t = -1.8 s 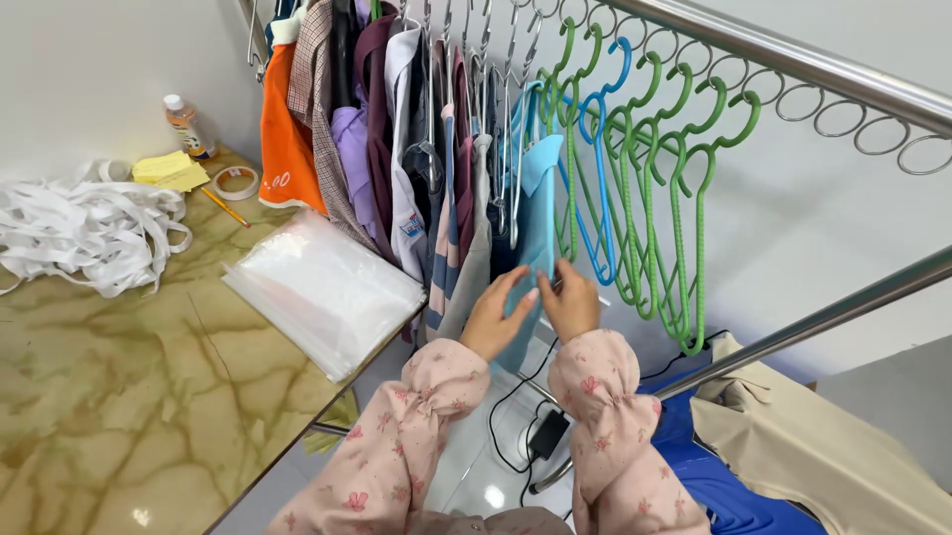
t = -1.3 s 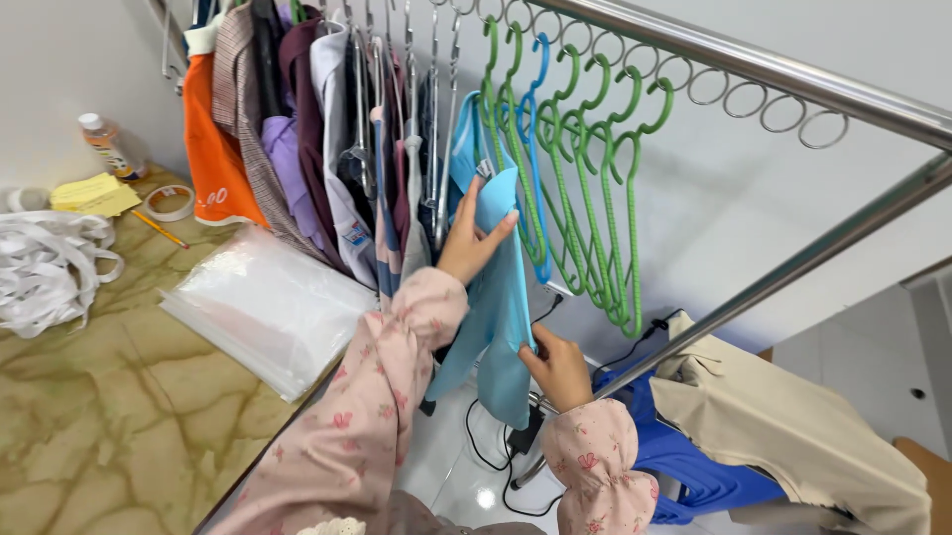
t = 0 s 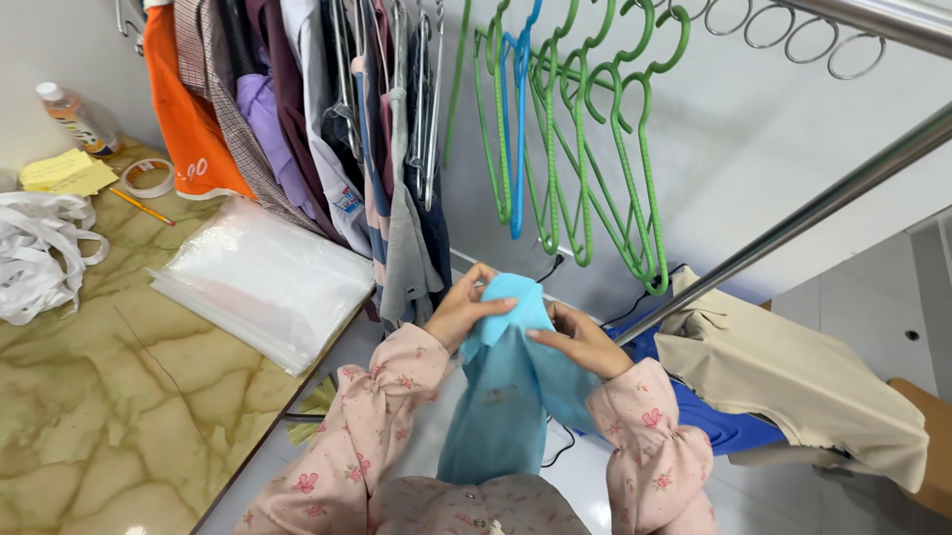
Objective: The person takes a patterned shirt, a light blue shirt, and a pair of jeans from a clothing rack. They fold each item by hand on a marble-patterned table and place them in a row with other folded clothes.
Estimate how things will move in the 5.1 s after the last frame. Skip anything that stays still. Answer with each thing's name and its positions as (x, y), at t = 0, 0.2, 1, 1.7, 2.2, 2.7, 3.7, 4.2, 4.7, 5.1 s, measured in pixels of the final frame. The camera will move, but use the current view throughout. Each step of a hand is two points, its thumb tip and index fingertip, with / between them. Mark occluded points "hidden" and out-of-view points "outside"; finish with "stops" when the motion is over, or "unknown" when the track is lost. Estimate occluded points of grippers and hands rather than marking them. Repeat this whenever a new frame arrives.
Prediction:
light blue polo shirt: (506, 372) (502, 373) (509, 364) (508, 393) (543, 375) (540, 349) (523, 353) (432, 401) (222, 491) outside
left hand: (513, 300)/(494, 285) (515, 302)/(498, 284) (507, 307)/(504, 321) (487, 324)/(503, 289) (475, 317)/(480, 293) (475, 304)/(476, 278) (456, 286)/(428, 283) (341, 426)/(312, 434) outside (143, 480)/(157, 477)
right hand: (527, 331)/(540, 331) (516, 328)/(514, 297) (529, 375)/(535, 362) (536, 335)/(532, 328) (604, 338)/(599, 330) (631, 337)/(630, 329) (652, 313)/(662, 305) (489, 340)/(490, 335) (250, 418)/(286, 417) (97, 516)/(132, 507)

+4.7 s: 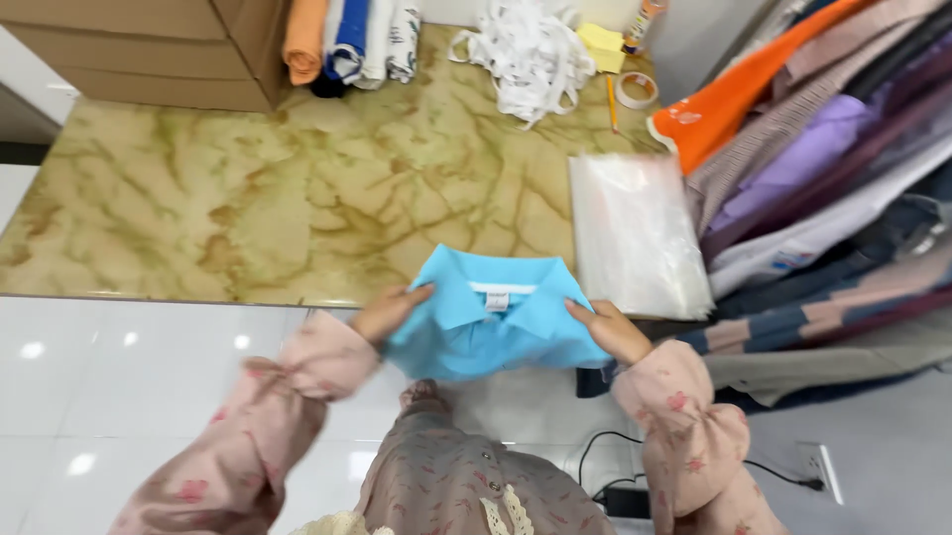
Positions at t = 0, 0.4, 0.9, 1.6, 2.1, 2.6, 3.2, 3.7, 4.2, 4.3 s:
light blue polo shirt: (495, 320) (469, 295) (525, 341) (513, 344) (457, 293) (442, 255) (442, 222) (446, 237) (448, 250) (447, 250)
left hand: (436, 287)/(434, 300) (505, 275)/(506, 281) (494, 352)/(512, 306) (532, 314)/(513, 277) (432, 257)/(413, 247) (403, 190)/(394, 192) (414, 130)/(414, 126) (397, 180)/(415, 181) (422, 198)/(423, 176) (420, 199)/(422, 174)
right hand: (556, 306)/(562, 328) (480, 268)/(491, 284) (537, 368)/(575, 370) (600, 321)/(600, 321) (531, 261)/(521, 253) (488, 214)/(485, 221) (486, 146)/(490, 140) (496, 202)/(488, 188) (474, 204)/(479, 178) (474, 205)/(477, 179)

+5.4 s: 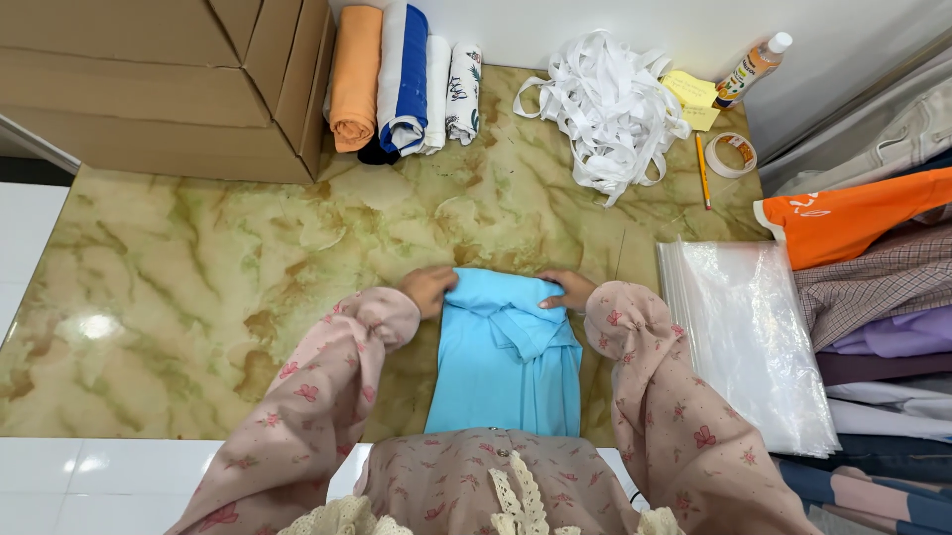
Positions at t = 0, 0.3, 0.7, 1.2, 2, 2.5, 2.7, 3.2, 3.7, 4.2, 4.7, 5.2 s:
light blue polo shirt: (506, 351) (511, 355) (506, 349) (503, 349) (506, 339) (501, 332) (499, 338) (496, 338) (498, 343) (500, 337) (498, 312) (493, 299)
left hand: (446, 289)/(454, 286) (487, 297)/(477, 273) (475, 280)/(489, 251) (474, 281)/(480, 271) (485, 294)/(492, 250) (484, 254)/(485, 247) (479, 296)/(488, 259) (477, 261)/(482, 249) (474, 282)/(485, 258) (472, 295)/(475, 276) (473, 279)/(491, 246) (474, 297)/(476, 263)
right hand: (537, 304)/(530, 277) (533, 306)/(535, 281) (552, 282)/(550, 269) (541, 287)/(542, 261) (544, 292)/(544, 265) (532, 282)/(532, 244) (527, 291)/(523, 253) (534, 277)/(527, 264) (525, 289)/(524, 282) (512, 300)/(514, 256) (515, 295)/(512, 267) (525, 302)/(527, 257)

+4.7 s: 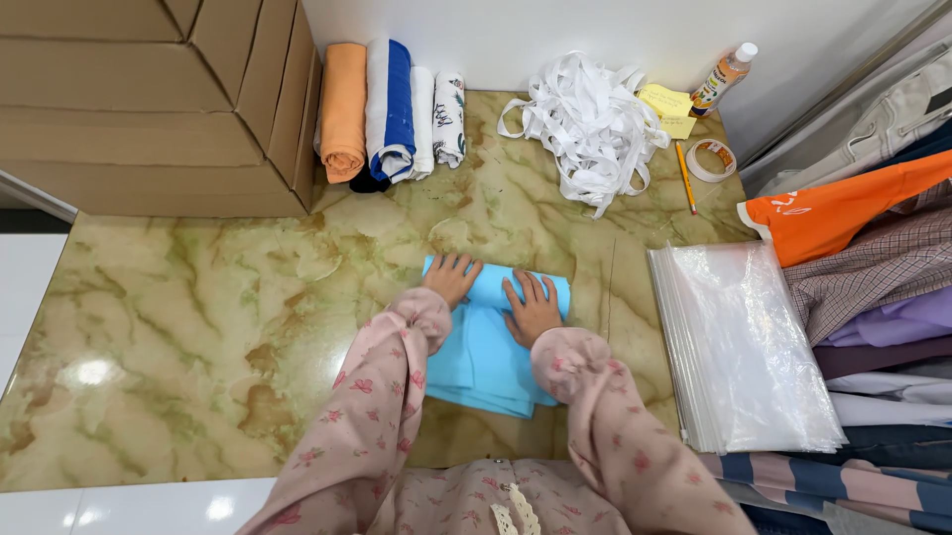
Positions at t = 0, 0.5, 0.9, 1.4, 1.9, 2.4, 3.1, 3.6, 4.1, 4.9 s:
light blue polo shirt: (491, 327) (485, 315) (489, 306) (489, 303) (480, 298) (475, 269) (348, 92) (347, 92) (346, 104) (346, 104)
left hand: (466, 297)/(481, 263) (467, 314)/(466, 281) (466, 298)/(467, 255) (472, 271)/(469, 281) (448, 310)/(452, 279) (487, 271)/(459, 273) (356, 84)/(339, 105) (326, 93)/(318, 106) (384, 152)/(391, 152) (851, 359)/(857, 367)
right hand: (507, 310)/(502, 282) (519, 315)/(517, 271) (518, 312)/(514, 263) (499, 330)/(500, 282) (484, 317)/(504, 286) (496, 277)/(492, 270) (485, 250)/(483, 238) (491, 253)/(488, 240) (565, 205)/(555, 192) outside

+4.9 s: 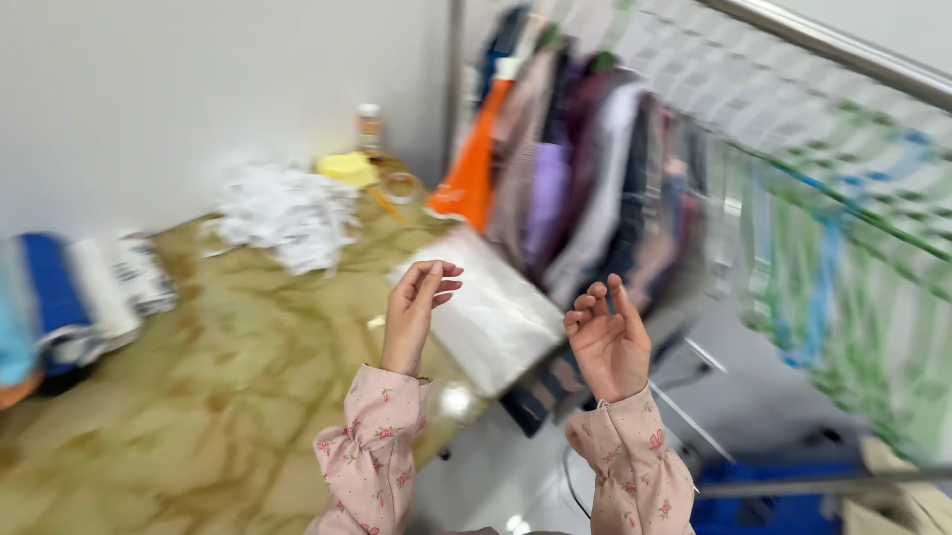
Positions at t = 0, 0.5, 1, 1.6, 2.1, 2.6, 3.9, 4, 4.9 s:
dark blue jeans: hidden outside outside (939, 393) (951, 393) outside outside outside outside
left hand: (438, 267)/(454, 269) (714, 326)/(702, 315) (669, 295)/(660, 285) (714, 309)/(712, 277) (702, 323)/(694, 282) (735, 330)/(731, 265) (791, 437)/(788, 384) (782, 474)/(773, 400) (763, 433)/(733, 443)
right hand: (621, 294)/(612, 277) (776, 368)/(751, 341) (720, 303)/(746, 281) (697, 288)/(710, 257) (697, 295)/(709, 287) (755, 307)/(765, 313) (781, 434)/(791, 421) (797, 448)/(812, 432) (813, 435)/(826, 454)

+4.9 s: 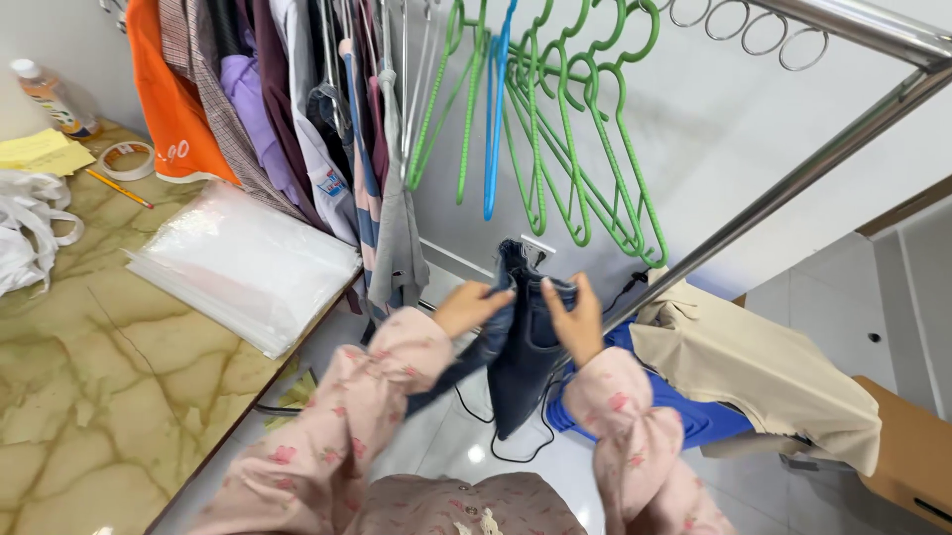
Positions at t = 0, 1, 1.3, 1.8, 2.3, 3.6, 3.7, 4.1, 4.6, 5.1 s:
dark blue jeans: (518, 339) (487, 339) (479, 348) (422, 361) (175, 427) (40, 480) (40, 485) (70, 485) (82, 482) (120, 469)
left hand: (513, 295)/(501, 313) (495, 303)/(495, 305) (472, 292)/(454, 268) (402, 342)/(386, 330) (116, 433)/(84, 433) outside outside outside (5, 459)/outside (40, 463)/outside
right hand: (546, 282)/(561, 294) (483, 335)/(515, 304) (507, 317)/(533, 285) (454, 312)/(457, 281) (209, 360)/(184, 330) outside outside (34, 402)/(14, 388) (43, 411)/(13, 396) (67, 424)/(47, 393)

